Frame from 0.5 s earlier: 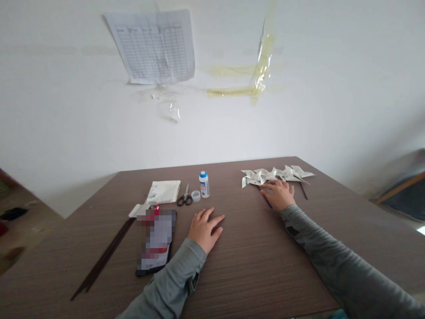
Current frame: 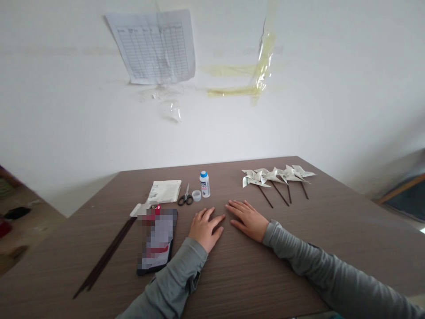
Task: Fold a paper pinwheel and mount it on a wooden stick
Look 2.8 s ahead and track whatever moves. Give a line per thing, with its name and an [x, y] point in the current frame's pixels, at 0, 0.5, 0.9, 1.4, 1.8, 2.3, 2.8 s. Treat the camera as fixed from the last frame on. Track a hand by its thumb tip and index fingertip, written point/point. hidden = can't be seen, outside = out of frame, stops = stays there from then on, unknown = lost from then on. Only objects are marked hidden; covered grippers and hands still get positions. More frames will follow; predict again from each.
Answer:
left hand: [219, 228]/[224, 216] [209, 226]/[215, 215] [158, 235]/[163, 228] [158, 241]/[161, 231] stops

